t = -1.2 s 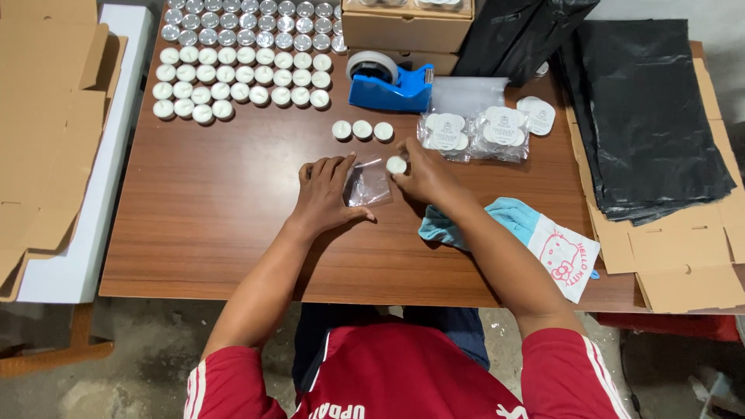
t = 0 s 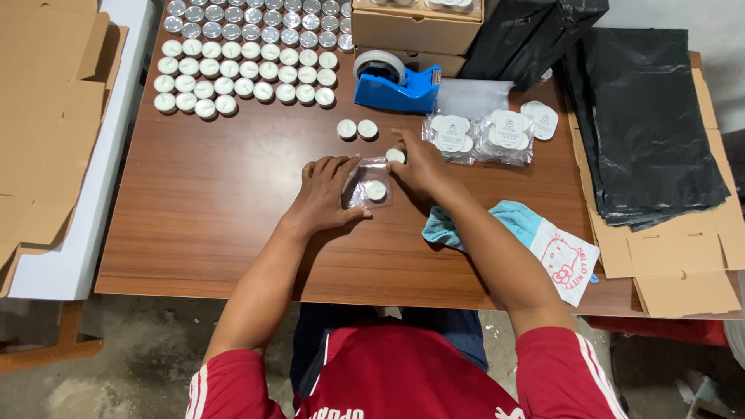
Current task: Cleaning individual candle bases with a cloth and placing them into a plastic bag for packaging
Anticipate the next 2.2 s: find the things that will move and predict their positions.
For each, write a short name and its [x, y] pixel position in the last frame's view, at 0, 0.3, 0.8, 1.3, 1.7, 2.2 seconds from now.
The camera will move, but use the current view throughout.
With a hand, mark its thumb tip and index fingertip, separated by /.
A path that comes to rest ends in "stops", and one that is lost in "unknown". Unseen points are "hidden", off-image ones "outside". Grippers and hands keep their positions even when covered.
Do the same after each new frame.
white tealight candle: [395, 156] [398, 179] [398, 183] [384, 180] [374, 179] [356, 175]
left hand: [372, 216]/[358, 157] [378, 220]/[367, 161] [379, 222]/[372, 165] [378, 220]/[372, 166] [380, 218]/[372, 166] [366, 211]/[358, 162]
right hand: [388, 168]/[395, 144] [398, 193]/[395, 155] [399, 195]/[397, 161] [405, 186]/[400, 158] [407, 181]/[396, 154] [384, 149]/[380, 133]

